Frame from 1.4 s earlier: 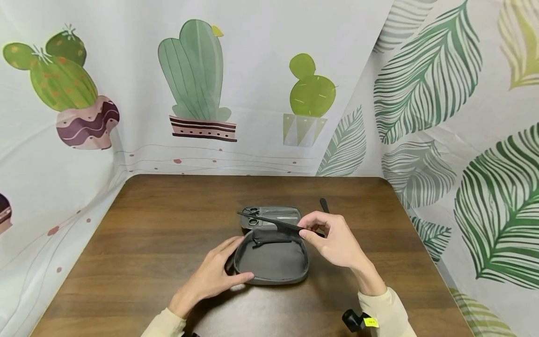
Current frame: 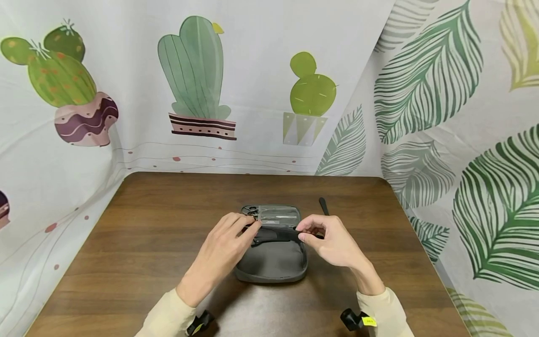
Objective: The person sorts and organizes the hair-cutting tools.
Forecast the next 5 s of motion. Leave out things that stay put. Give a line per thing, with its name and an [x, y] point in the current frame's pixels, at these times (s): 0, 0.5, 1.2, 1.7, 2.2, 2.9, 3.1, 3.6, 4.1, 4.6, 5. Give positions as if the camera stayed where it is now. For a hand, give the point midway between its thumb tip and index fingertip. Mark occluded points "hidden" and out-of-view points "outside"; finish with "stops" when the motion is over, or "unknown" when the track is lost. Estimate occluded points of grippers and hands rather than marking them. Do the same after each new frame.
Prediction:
black rat-tail comb: [277, 230] [275, 233] [272, 238] [268, 243] [265, 243] [262, 246] [263, 246] [265, 246] [269, 247] stops
left hand: [249, 226] [246, 231] [246, 234] [236, 240] [231, 242] [227, 246] [230, 246] [232, 247] [239, 246] stops

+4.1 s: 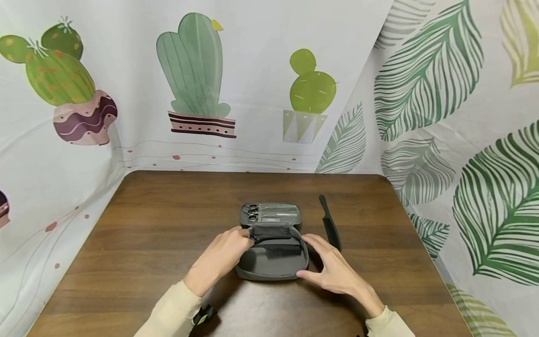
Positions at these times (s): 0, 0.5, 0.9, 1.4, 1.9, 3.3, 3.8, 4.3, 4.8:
left hand: [239, 245] [242, 245] [241, 245] [241, 248] [247, 242] [252, 247] [245, 242] [243, 248] [244, 247]

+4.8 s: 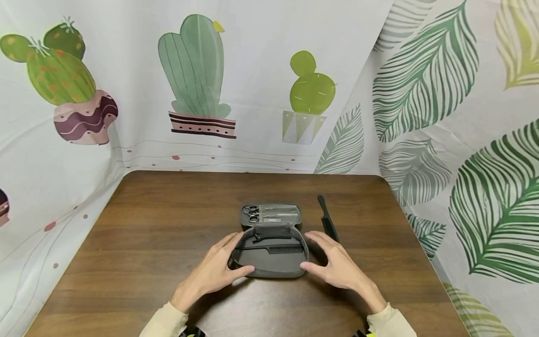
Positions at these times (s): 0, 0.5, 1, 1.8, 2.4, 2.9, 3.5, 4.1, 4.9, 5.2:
black wide comb with handle: [328, 221] [328, 221] [327, 220] [325, 218] [324, 216] [325, 214] [309, 209] [286, 219] [277, 225] [276, 226]
right hand: [298, 247] [320, 225] [322, 225] [324, 226] [324, 227] [325, 224] [312, 218] [293, 227] [285, 233] [285, 235]

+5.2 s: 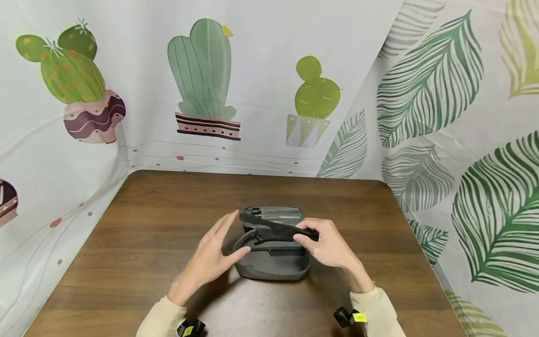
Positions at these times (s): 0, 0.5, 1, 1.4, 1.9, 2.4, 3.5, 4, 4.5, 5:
black wide comb with handle: [279, 227] [276, 231] [275, 233] [274, 234] [275, 236] [275, 235] [270, 235] [270, 239] [270, 241] [271, 246]
left hand: [239, 229] [249, 229] [252, 232] [249, 231] [247, 234] [246, 235] [238, 236] [239, 238] [238, 242] [240, 248]
right hand: [287, 237] [286, 241] [285, 241] [284, 242] [284, 243] [285, 239] [300, 241] [298, 251] stops

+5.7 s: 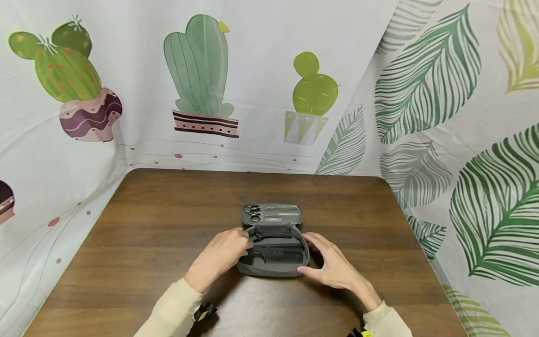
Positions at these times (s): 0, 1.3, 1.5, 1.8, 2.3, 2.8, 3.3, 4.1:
left hand: [241, 252] [245, 257] [243, 257] [243, 256] [248, 257] [250, 229] [238, 207] [238, 212]

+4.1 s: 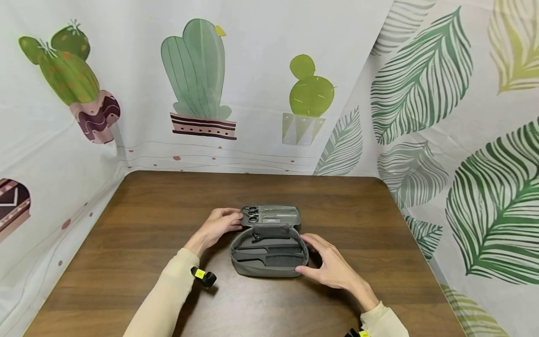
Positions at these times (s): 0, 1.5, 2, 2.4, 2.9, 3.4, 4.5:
left hand: [236, 213] [237, 209] [236, 207] [236, 208] [236, 212] [237, 222] [234, 241]

